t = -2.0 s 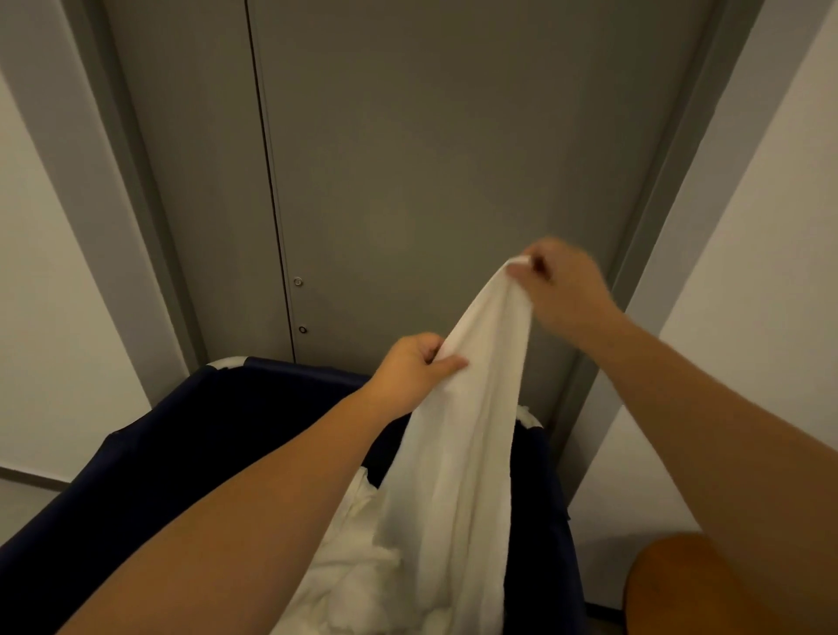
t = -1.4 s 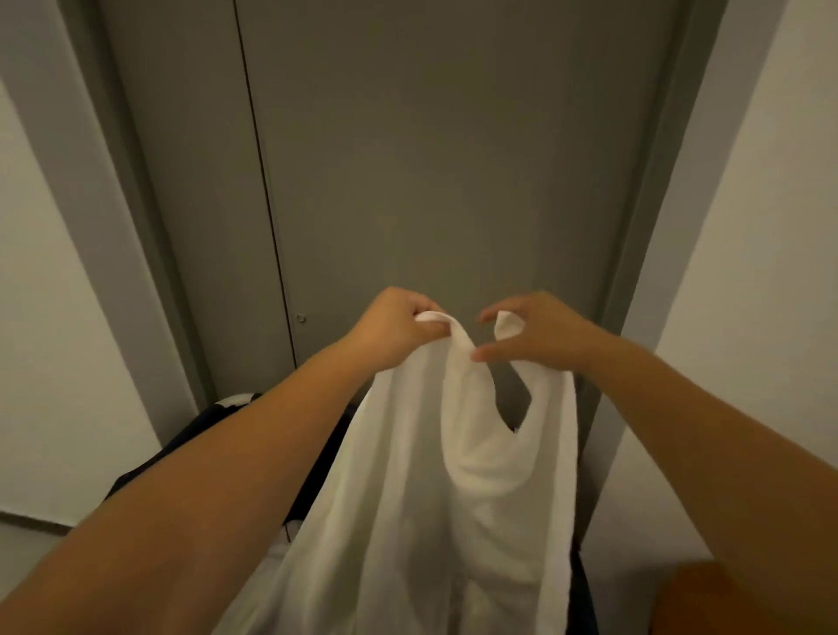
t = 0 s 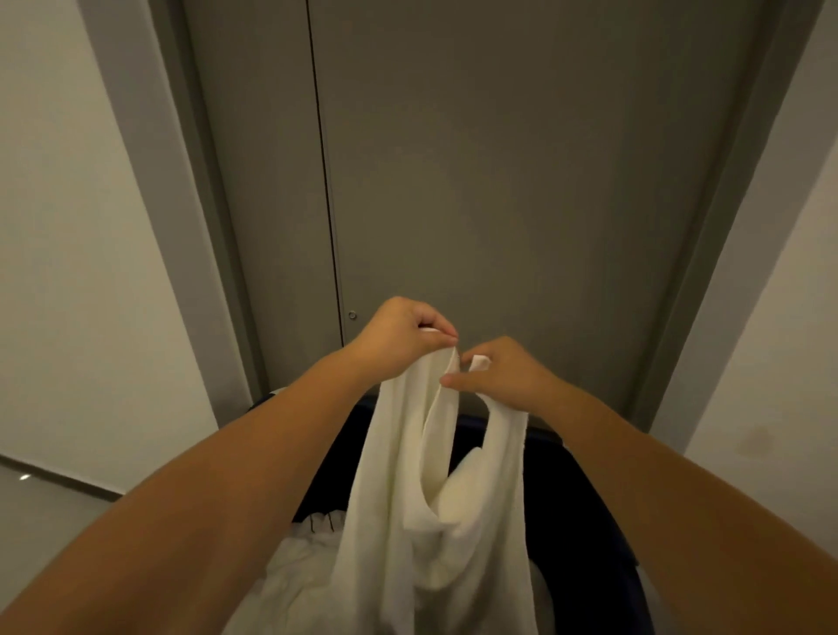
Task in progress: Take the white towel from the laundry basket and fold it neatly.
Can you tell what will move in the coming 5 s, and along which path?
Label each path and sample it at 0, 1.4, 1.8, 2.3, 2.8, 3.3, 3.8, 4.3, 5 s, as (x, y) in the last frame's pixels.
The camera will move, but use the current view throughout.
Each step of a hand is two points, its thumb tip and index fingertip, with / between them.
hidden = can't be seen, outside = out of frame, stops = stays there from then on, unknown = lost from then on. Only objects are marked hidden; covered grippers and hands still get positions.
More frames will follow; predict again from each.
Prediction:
large white towel: (439, 504) (443, 493) (453, 477) (470, 478) (446, 531) (442, 520) (449, 526) (449, 533) (486, 495)
left hand: (455, 337)/(458, 338) (459, 341)/(457, 337) (399, 429)/(396, 431) (361, 366)/(359, 390) (402, 375)/(401, 395) (435, 401)/(446, 387) (449, 392)/(449, 399) (465, 402)/(458, 413) (473, 395)/(469, 388)
right hand: (440, 378)/(454, 380) (458, 374)/(477, 376) (486, 291)/(504, 314) (533, 292)/(555, 307) (505, 334)/(512, 361) (471, 388)/(457, 362) (488, 399)/(475, 398) (470, 409)/(467, 414) (517, 335)/(519, 341)

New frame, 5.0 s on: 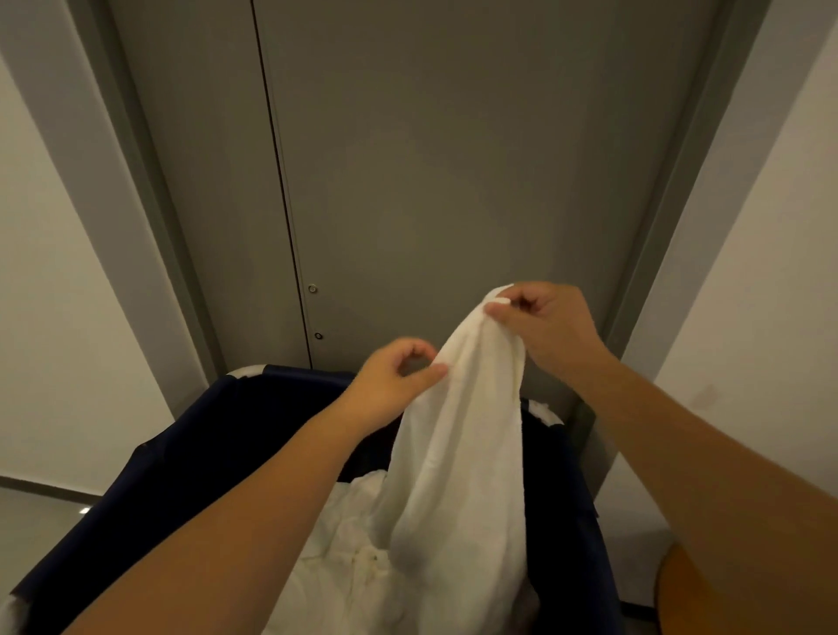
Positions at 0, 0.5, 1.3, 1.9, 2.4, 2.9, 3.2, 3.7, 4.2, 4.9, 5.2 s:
large white towel: (461, 471) (467, 475) (452, 474) (421, 414) (401, 427) (383, 437) (378, 462) (414, 510) (459, 528) (439, 456) (426, 435)
left hand: (444, 369)/(439, 363) (496, 338)/(482, 338) (482, 332)/(478, 339) (405, 167)/(408, 176) (343, 174)/(340, 182) (298, 191)/(296, 192) (290, 201)/(296, 198) (440, 395)/(453, 354) (486, 426)/(484, 410) (448, 307)/(444, 315) (422, 283)/(420, 290)
right hand: (489, 305)/(491, 311) (490, 320)/(490, 324) (475, 373)/(482, 388) (477, 404)/(498, 427) (487, 422)/(489, 433) (499, 431)/(500, 440) (493, 430)/(506, 456) (480, 400)/(491, 410) (488, 405)/(502, 415) (499, 424)/(514, 436) (506, 440)/(517, 437)

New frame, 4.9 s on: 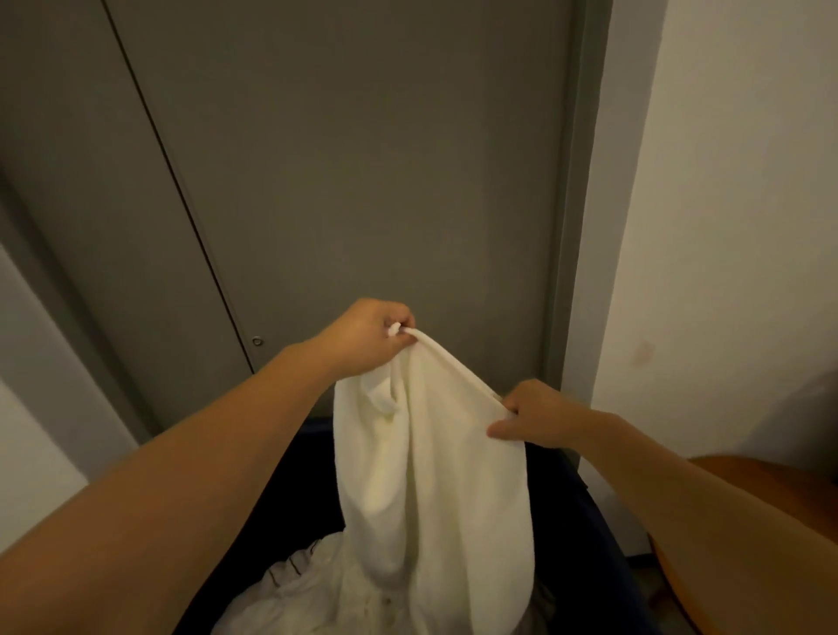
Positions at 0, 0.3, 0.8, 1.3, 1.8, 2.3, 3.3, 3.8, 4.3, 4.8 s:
large white towel: (439, 478) (419, 461) (402, 452) (387, 438) (381, 430) (376, 438) (389, 560) (403, 555) (418, 557) (418, 531)
left hand: (412, 331)/(410, 340) (381, 313)/(380, 321) (359, 301)/(358, 308) (334, 273)/(331, 278) (319, 285)/(316, 292) (292, 294)/(292, 301) (297, 443)/(297, 437) (393, 462)/(385, 462) (410, 472)/(403, 467) (401, 476)/(400, 452)
right hand: (485, 430)/(501, 437) (494, 443)/(503, 436) (506, 454)/(523, 455) (473, 464)/(492, 463) (522, 442)/(537, 443) (519, 430)/(509, 433) (479, 437)/(469, 440) (403, 466)/(402, 463) (406, 484)/(418, 458) (433, 437)/(432, 422)

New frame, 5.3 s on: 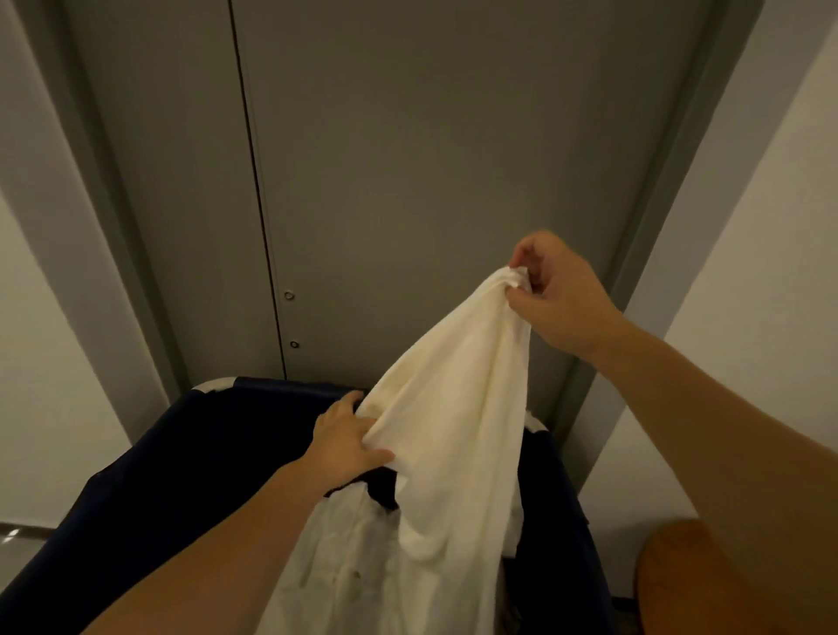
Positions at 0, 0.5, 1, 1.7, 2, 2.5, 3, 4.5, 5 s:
large white towel: (458, 439) (508, 425) (558, 372) outside outside outside outside outside outside
left hand: (395, 452)/(378, 411) (393, 278)/(389, 276) (463, 140)/(475, 116) outside outside outside outside outside outside
right hand: (502, 286)/(507, 268) (688, 259)/(669, 247) outside/(800, 161) outside outside outside outside outside outside

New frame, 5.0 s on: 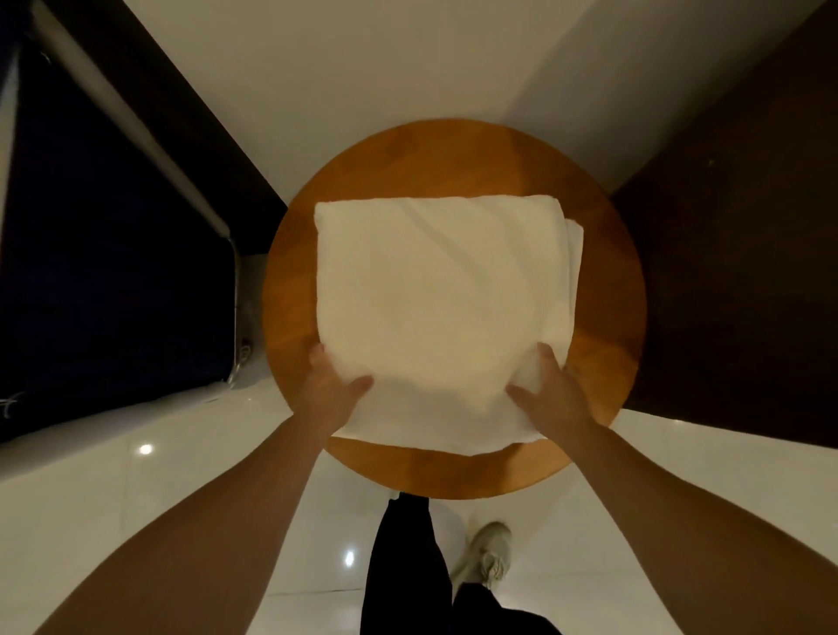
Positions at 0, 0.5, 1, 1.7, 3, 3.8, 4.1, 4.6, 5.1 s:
large white towel: (445, 321) (440, 249) (257, 193) stops
left hand: (373, 374)/(318, 340) (374, 298)/(330, 273) (331, 321)/(296, 290) unknown
right hand: (502, 379)/(541, 343) (515, 290)/(533, 262) (536, 313)/(550, 278) unknown

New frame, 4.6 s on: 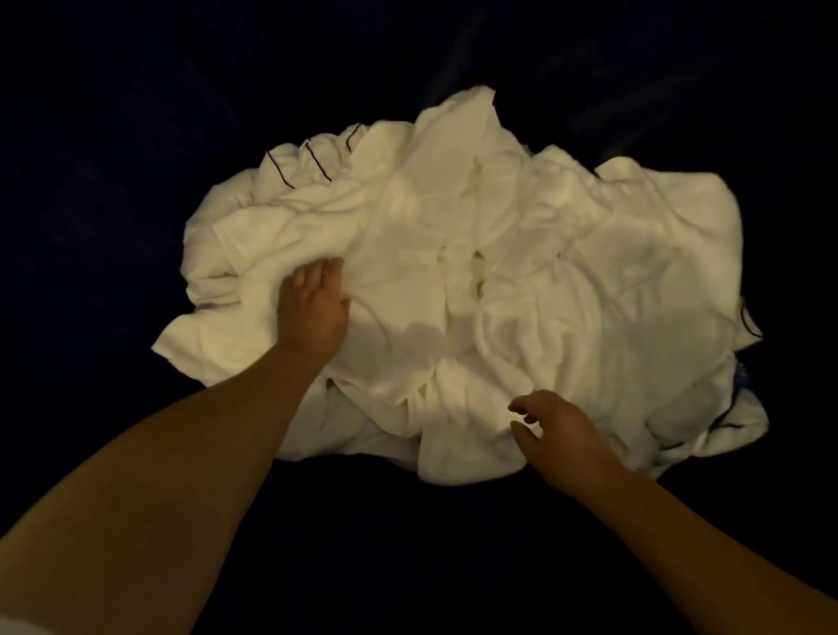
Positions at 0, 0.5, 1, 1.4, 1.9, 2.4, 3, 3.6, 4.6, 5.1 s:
small white towel: (386, 288) (435, 283) outside hidden hidden hidden hidden hidden hidden hidden
left hand: (343, 303)/(335, 269) (482, 366)/(466, 358) outside unknown
right hand: (512, 426)/(507, 410) (541, 422)/(543, 352) outside unknown

